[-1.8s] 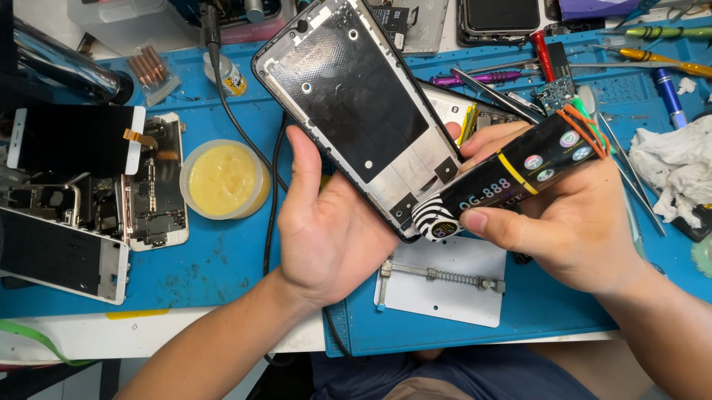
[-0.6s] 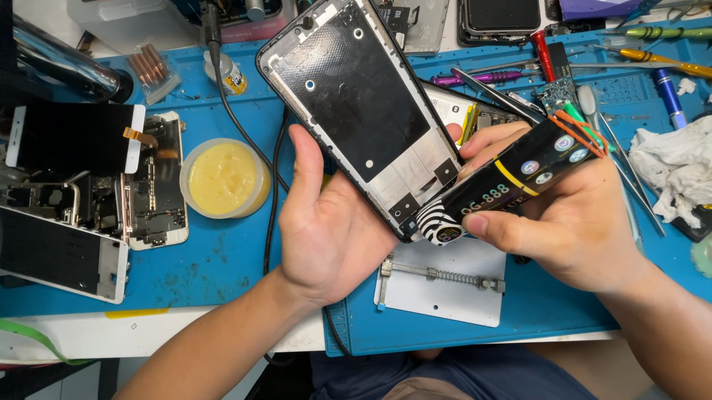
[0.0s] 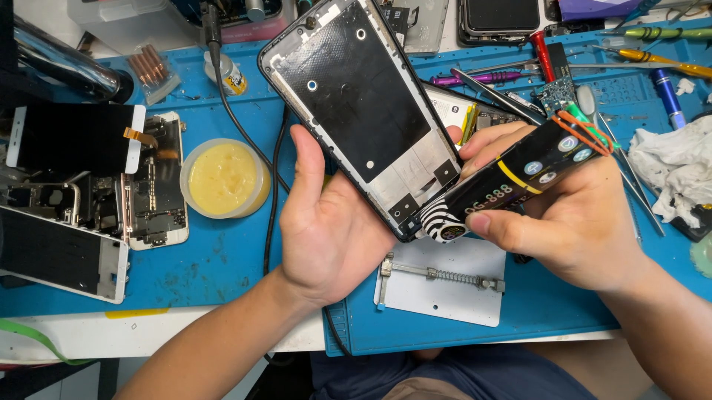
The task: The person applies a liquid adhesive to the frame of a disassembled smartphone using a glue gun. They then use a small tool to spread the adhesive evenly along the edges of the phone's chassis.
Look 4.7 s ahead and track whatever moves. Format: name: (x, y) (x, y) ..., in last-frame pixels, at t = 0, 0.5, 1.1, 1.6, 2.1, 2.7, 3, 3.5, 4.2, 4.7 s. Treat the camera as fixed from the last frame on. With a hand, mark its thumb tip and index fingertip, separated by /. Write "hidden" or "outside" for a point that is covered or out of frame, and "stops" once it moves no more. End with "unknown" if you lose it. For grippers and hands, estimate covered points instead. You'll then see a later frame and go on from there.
black OG-888 glue tube: (514, 178) (520, 168) (507, 180) (512, 178) (523, 167) (535, 151) (538, 147) (547, 141) (554, 138) (553, 149)
left hand: (300, 128)/(440, 114) (305, 132)/(435, 111) (311, 135)/(441, 117) (311, 134)/(436, 114) (310, 133)/(439, 113) (307, 133)/(437, 109) (310, 132)/(436, 108) (311, 132)/(436, 108) (314, 134)/(437, 111) (320, 134)/(434, 107)
right hand: (469, 218)/(474, 184) (475, 207)/(476, 166) (462, 218)/(470, 177) (466, 212)/(472, 170) (472, 201)/(477, 167) (488, 183)/(489, 163) (494, 180)/(494, 154) (499, 173)/(499, 143) (502, 162)/(512, 136) (497, 171)/(513, 137)

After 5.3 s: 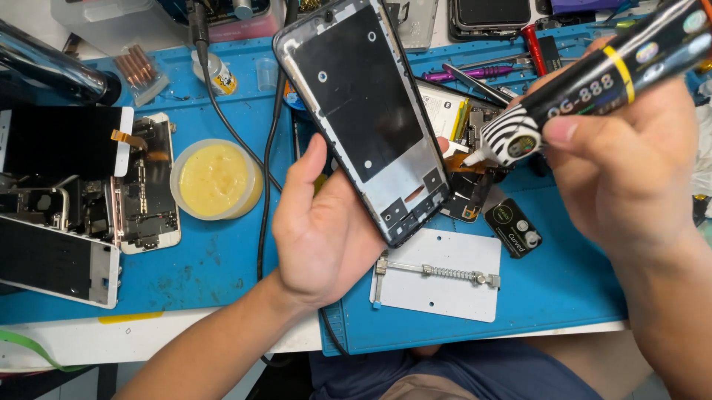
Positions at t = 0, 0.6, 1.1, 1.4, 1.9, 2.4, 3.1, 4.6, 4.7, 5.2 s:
black smartphone frame: (363, 118) (387, 131) (391, 132) (392, 132) (393, 131) (399, 136) (406, 142) (420, 150) stops
black OG-888 glue tube: (603, 80) (511, 131) (495, 150) (492, 153) (485, 177) (489, 171) (497, 158) (531, 122) (538, 117) (548, 106)
left hand: (319, 138)/(426, 115) (316, 134)/(438, 135) (335, 136)/(422, 118) (337, 137)/(420, 117) (341, 135)/(432, 140) (356, 130)/(451, 132) (358, 134)/(449, 147) (371, 143)/(457, 177) stops
right hand: (555, 127)/(572, 84) (490, 189)/(493, 127) (472, 205)/(473, 140) (469, 207)/(469, 138) (461, 222)/(461, 155) (463, 218)/(472, 150) (472, 208)/(484, 148) (498, 168)/(520, 105) (502, 163)/(525, 99) (510, 151)/(539, 88)

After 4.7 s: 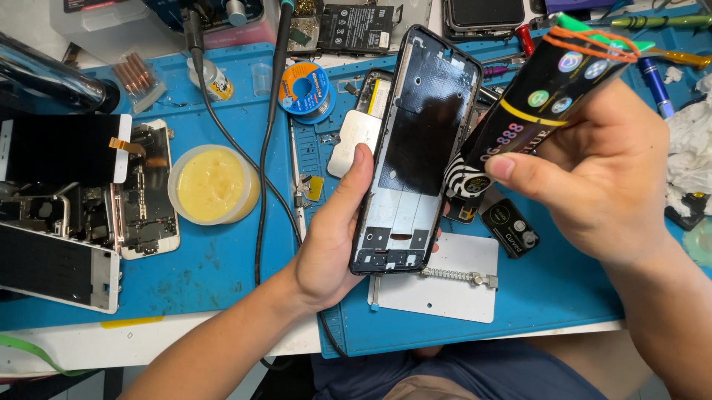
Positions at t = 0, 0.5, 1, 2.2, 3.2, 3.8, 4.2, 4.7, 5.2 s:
black smartphone frame: (415, 152) (417, 154) (419, 155) (427, 167) (429, 170) (431, 173) (429, 174) stops
black OG-888 glue tube: (532, 117) (541, 106) (553, 93) (599, 62) (614, 52) (616, 51) (615, 54) (617, 60) (619, 60)
left hand: (365, 147)/(451, 179) (366, 149)/(450, 178) (371, 150)/(450, 182) (387, 162)/(457, 203) (388, 166)/(455, 208) (392, 173)/(450, 231) (389, 172)/(451, 227) (386, 169)/(454, 218) (383, 164)/(457, 199)
right hand: (496, 164)/(518, 100) (504, 151)/(532, 88) (508, 137)/(543, 74) (544, 103)/(602, 33) (581, 79)/(643, 6) (588, 71)/(621, 24) (579, 75)/(626, 37) (564, 84)/(640, 49) (568, 86)/(634, 43)

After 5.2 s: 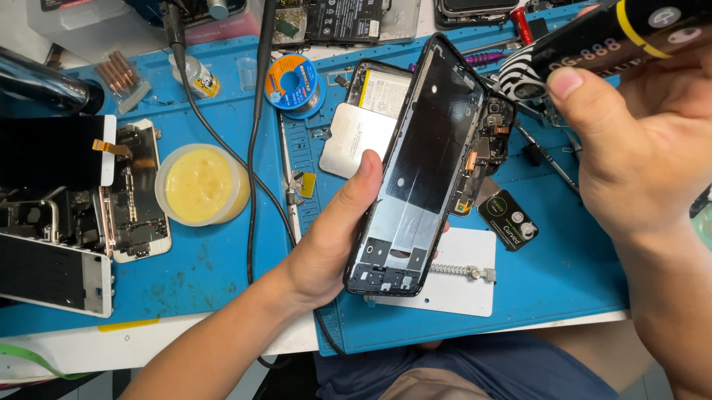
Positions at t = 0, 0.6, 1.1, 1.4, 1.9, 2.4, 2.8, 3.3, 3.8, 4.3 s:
black smartphone frame: (415, 167) (416, 167) (417, 168) (418, 168) (415, 168) (369, 127) (360, 120) (370, 128) (362, 121) (342, 108)
black OG-888 glue tube: (617, 39) (614, 39) (615, 40) (617, 40) (629, 24) (559, 37) (471, 117) (452, 164) (419, 155) (419, 155)
left hand: (371, 157)/(450, 191) (370, 156)/(451, 184) (372, 156)/(452, 187) (374, 157)/(451, 191) (373, 153)/(452, 191) (309, 135)/(408, 120) (294, 125)/(405, 111) (299, 125)/(407, 114) (295, 119)/(393, 99) (278, 111)/(368, 78)
right hand: (565, 69)/(634, 20) (560, 71)/(639, 32) (558, 70)/(636, 20) (557, 70)/(634, 18) (681, 32)/outside (598, 22)/(553, 32) (501, 125)/(450, 65) (469, 162)/(441, 115) (516, 123)/(498, 114) (531, 156)/(542, 147)

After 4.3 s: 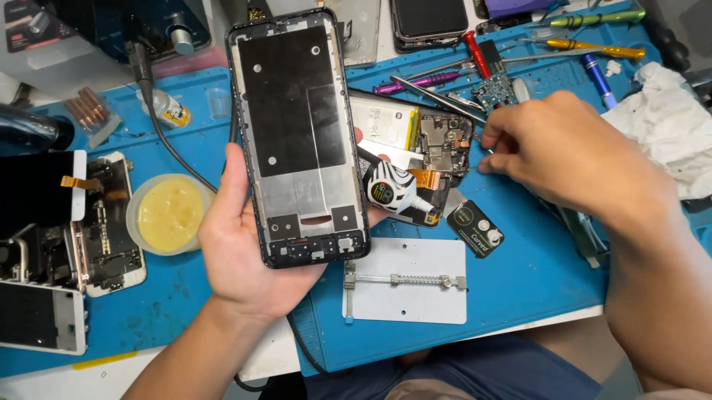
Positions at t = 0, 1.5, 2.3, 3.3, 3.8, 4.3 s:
small black glue cap: hidden (438, 216) (438, 214) (439, 213) (433, 207) (418, 194)
left hand: (236, 146)/(320, 111) (227, 145)/(320, 118) (227, 144)/(320, 115) (225, 145)/(322, 117) (225, 167)/(294, 127) (233, 171)/(305, 131)
right hand: (487, 170)/(497, 161) (447, 231)/(439, 212) (447, 229)/(441, 212) (449, 229)/(441, 212) (441, 217)/(442, 193) (413, 216)/(416, 172)

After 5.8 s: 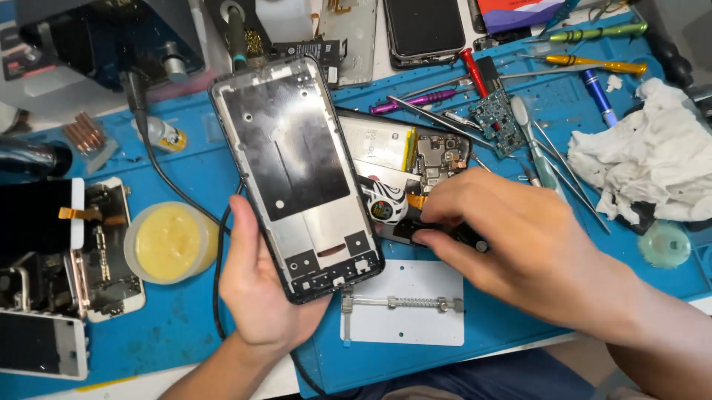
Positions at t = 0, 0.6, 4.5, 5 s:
black smartphone frame: (297, 180) (304, 180) (330, 218) (352, 220)
black OG-888 glue tube: (378, 200) (390, 198) (528, 184) (528, 184)
small black glue cap: (412, 229) hidden (563, 250) (563, 250)
left hand: (238, 200)/(306, 151) (243, 207)/(309, 161) (266, 210)/(363, 186) (296, 203)/(384, 183)
right hand: (423, 237)/(427, 218) (415, 224)/(426, 218) unknown

